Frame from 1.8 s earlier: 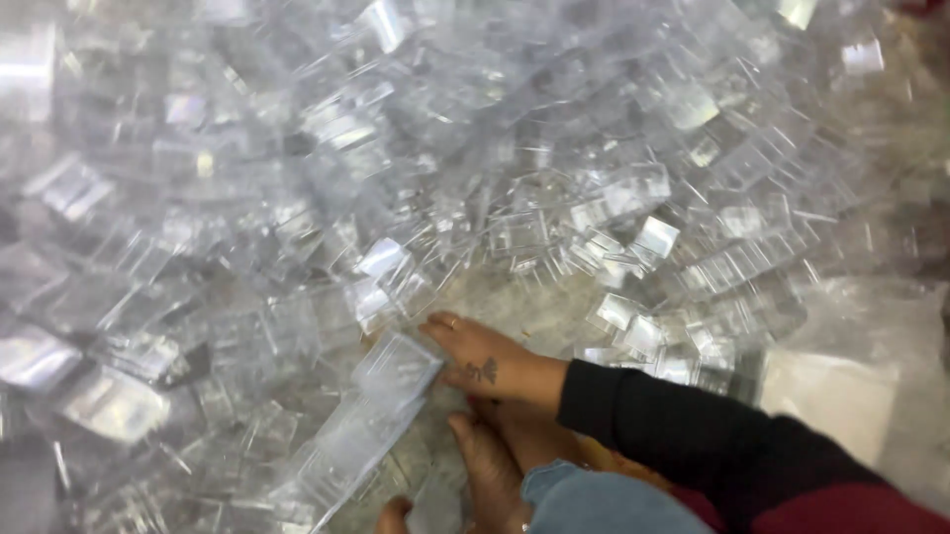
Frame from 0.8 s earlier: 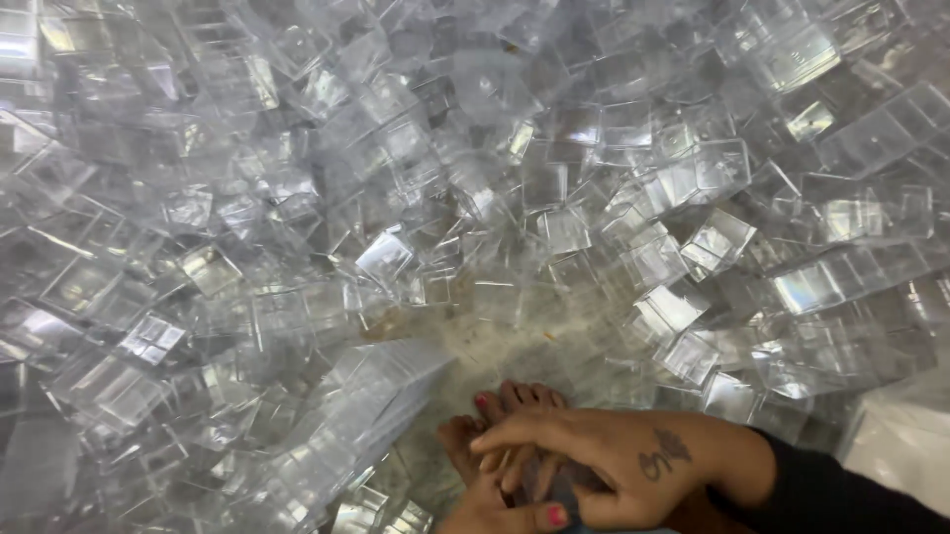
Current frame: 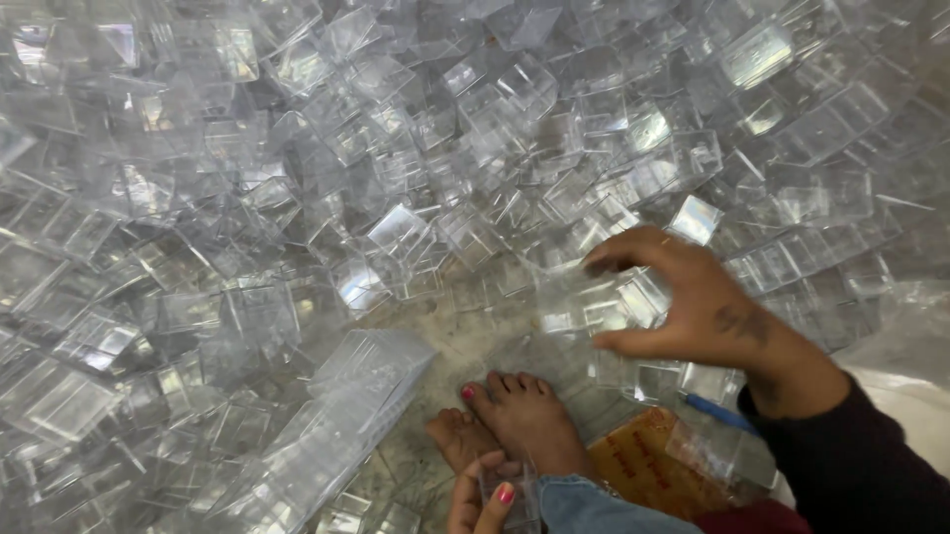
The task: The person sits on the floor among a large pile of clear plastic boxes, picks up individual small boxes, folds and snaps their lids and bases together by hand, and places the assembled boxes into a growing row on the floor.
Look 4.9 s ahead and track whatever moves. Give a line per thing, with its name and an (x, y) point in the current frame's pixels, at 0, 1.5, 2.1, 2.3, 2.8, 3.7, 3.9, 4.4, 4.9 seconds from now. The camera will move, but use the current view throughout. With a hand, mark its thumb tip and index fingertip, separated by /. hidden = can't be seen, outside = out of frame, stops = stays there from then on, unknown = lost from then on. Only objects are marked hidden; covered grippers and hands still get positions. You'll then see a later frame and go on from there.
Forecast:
stack of nested clear plastic boxes: (508, 497) (519, 425) (510, 437) (516, 425) outside outside outside outside outside
left hand: (510, 485)/(495, 456) (551, 447)/(494, 364) (520, 444)/(478, 384) (535, 440)/(485, 378) outside outside outside outside outside
right hand: (605, 344)/(586, 268) (552, 423)/(501, 337) (507, 406)/(492, 350) (529, 433)/(493, 347) outside/(409, 529) outside outside outside/(380, 515) outside

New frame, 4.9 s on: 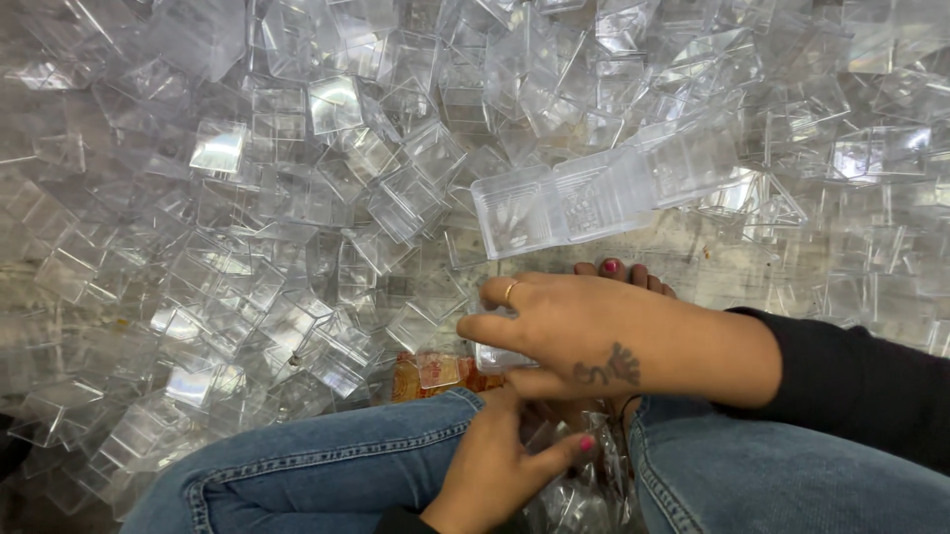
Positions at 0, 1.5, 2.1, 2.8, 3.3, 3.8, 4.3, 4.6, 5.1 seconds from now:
stack of nested clear plastic boxes: (542, 438) (516, 416) (579, 380) (549, 378) (566, 374) (643, 351) (638, 361) (643, 341) (886, 258)
small clear plastic box: (502, 341) (500, 314) stops
left hand: (582, 441)/(549, 400) (556, 417)/(502, 375) (601, 396)/(577, 325) (564, 354)/(555, 316) (573, 346)/(568, 310) (650, 391)/(621, 312) (641, 410)/(597, 291) (649, 391)/(599, 284) (590, 441)/(584, 369)
right hand: (520, 380)/(474, 330) (627, 391)/(595, 286) (628, 364)/(614, 323) outside (764, 136)/(752, 108) (678, 308)/(663, 296) (682, 312)/(668, 290) (685, 392)/(666, 274) (829, 303)/(845, 253)

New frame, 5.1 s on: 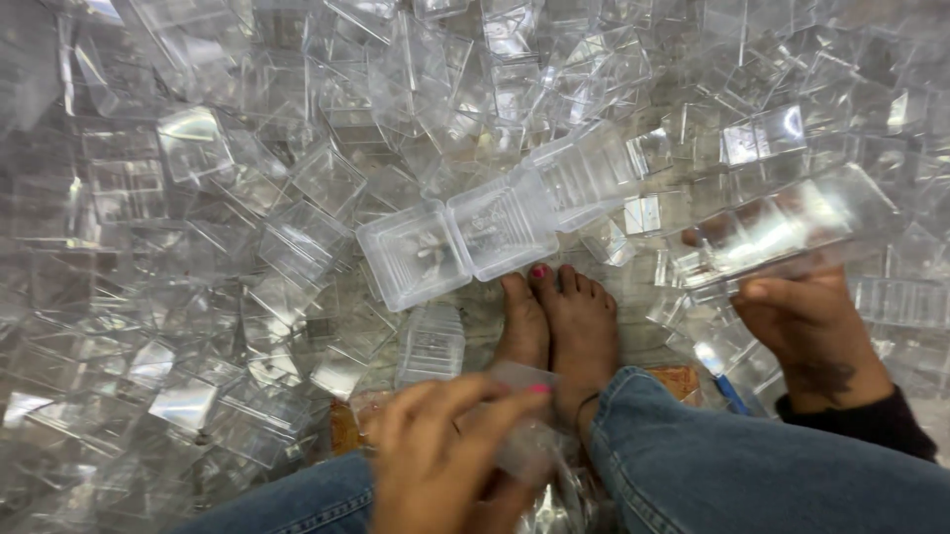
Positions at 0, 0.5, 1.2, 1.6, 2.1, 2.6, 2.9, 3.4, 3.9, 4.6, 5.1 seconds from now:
stack of nested clear plastic boxes: (779, 234) (743, 250) (639, 323) (543, 386) (554, 400) (557, 390) (555, 393) (539, 396) (537, 401) (556, 403) (569, 396)
small clear plastic box: (520, 398) (440, 386) (422, 369) stops
small clear plastic box: hidden hidden hidden hidden hidden hidden hidden (642, 157) (640, 156) (586, 334) (594, 330)
left hand: (544, 460)/(526, 391) (434, 422)/(419, 344) (603, 493)/(550, 403) (531, 379)/(536, 347) (519, 378)/(534, 319) (557, 399)/(526, 310) (575, 402)/(542, 311) (553, 392)/(531, 318) (550, 388)/(530, 313) (517, 357)/(541, 333) (533, 380)/(557, 340)
right hand: (739, 281)/(746, 233) (705, 300)/(698, 217) (634, 376)/(627, 277) (613, 302)/(604, 257) (618, 274)/(617, 259) (597, 339)/(581, 337) (566, 352)/(556, 357) (629, 239)/(652, 193) (623, 195)/(634, 127) (576, 324)/(568, 335) (592, 308)/(583, 317)

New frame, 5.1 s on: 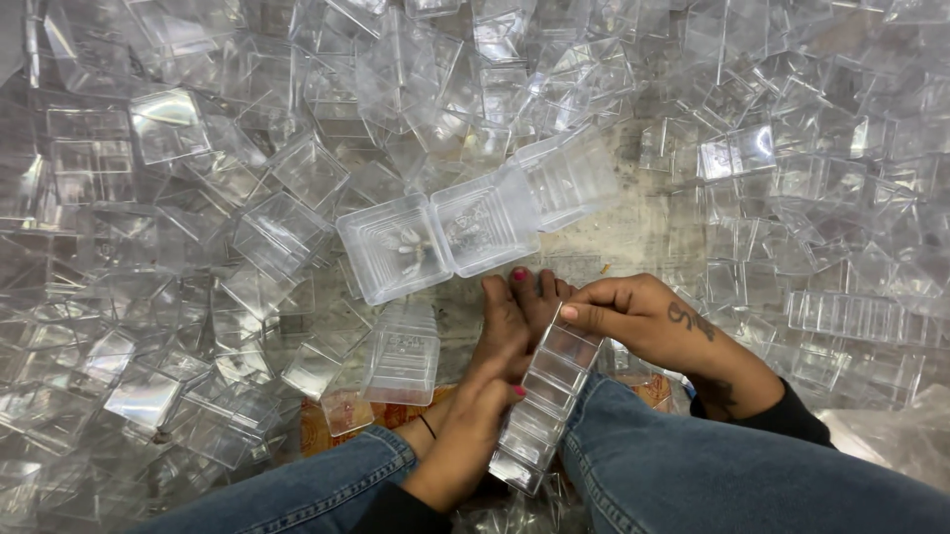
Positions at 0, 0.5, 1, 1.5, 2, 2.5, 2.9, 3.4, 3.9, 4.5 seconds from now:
stack of nested clear plastic boxes: (545, 400) (545, 402) (525, 405) (505, 396) (515, 396) (520, 398) (536, 380) (538, 374) (510, 384) (536, 381)
left hand: (510, 384)/(535, 345) (517, 392)/(532, 339) (548, 408)/(527, 326) (524, 407)/(506, 341) (535, 409)/(518, 330) (542, 409)/(522, 323) (551, 405)/(501, 308) (537, 403)/(524, 323) (514, 414)/(496, 336) (539, 414)/(523, 330)
right hand: (571, 313)/(561, 323) (565, 318)/(557, 333) (566, 229)/(572, 203) (550, 153)/(578, 122) (572, 229)/(556, 173) (574, 236)/(567, 174) (572, 352)/(548, 278) (563, 271)/(567, 221) (671, 150)/(678, 131) (620, 304)/(637, 295)

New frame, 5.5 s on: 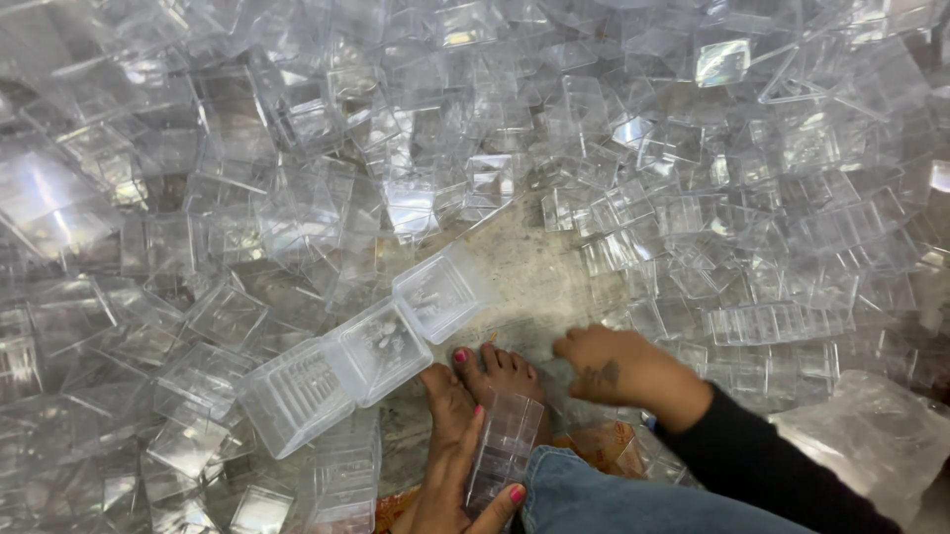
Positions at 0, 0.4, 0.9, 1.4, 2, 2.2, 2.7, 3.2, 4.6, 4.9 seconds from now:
stack of nested clear plastic boxes: (505, 452) (492, 455) (493, 457) (500, 454) (512, 460) (529, 439) (524, 414) (589, 349) (496, 248) (496, 248)
clear plastic box: hidden hidden (487, 229) (532, 274) (570, 369) (560, 385) hidden hidden hidden hidden
left hand: (515, 488)/(479, 412) (505, 487)/(469, 414) (504, 490)/(466, 417) (513, 492)/(478, 412) (532, 492)/(491, 407) (535, 514)/(505, 421) (527, 496)/(443, 425) (538, 492)/(461, 446) (506, 504)/(474, 422) (500, 500)/(456, 425)
right hand: (568, 376)/(560, 347) (436, 237)/(509, 122) (474, 273)/(526, 182) (553, 264)/(553, 251) (591, 332)/(582, 321) (564, 354)/(550, 346) (490, 474)/(464, 353) (538, 408)/(505, 360) (605, 220)/(642, 172) (594, 244)/(629, 164)

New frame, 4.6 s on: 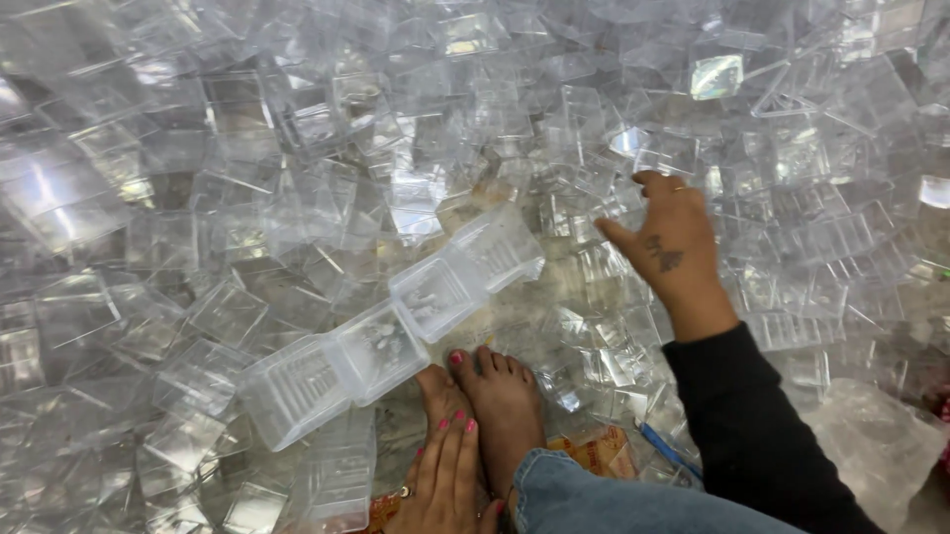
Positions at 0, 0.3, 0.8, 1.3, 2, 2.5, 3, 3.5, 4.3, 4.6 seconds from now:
small bunch of clear plastic boxes: hidden hidden hidden (424, 467) (428, 468) (424, 485) (426, 482) (435, 464) (434, 482) (438, 485)
left hand: (499, 509)/(469, 426) (493, 504)/(450, 428) (459, 470)/(414, 418) (466, 473)/(441, 415) (459, 458)/(445, 418) (452, 468)/(446, 434) (457, 466)/(443, 435) (468, 481)/(430, 399) (460, 472)/(431, 414) (465, 471)/(436, 416)
right hand: (601, 228)/(639, 181) (591, 251)/(625, 173) (582, 258)/(599, 236) (510, 319)/(532, 279) (516, 269)/(548, 230) (500, 298)/(508, 235) (485, 333)/(485, 241) (467, 392)/(439, 355) (518, 251)/(491, 212) (525, 220)/(522, 207)

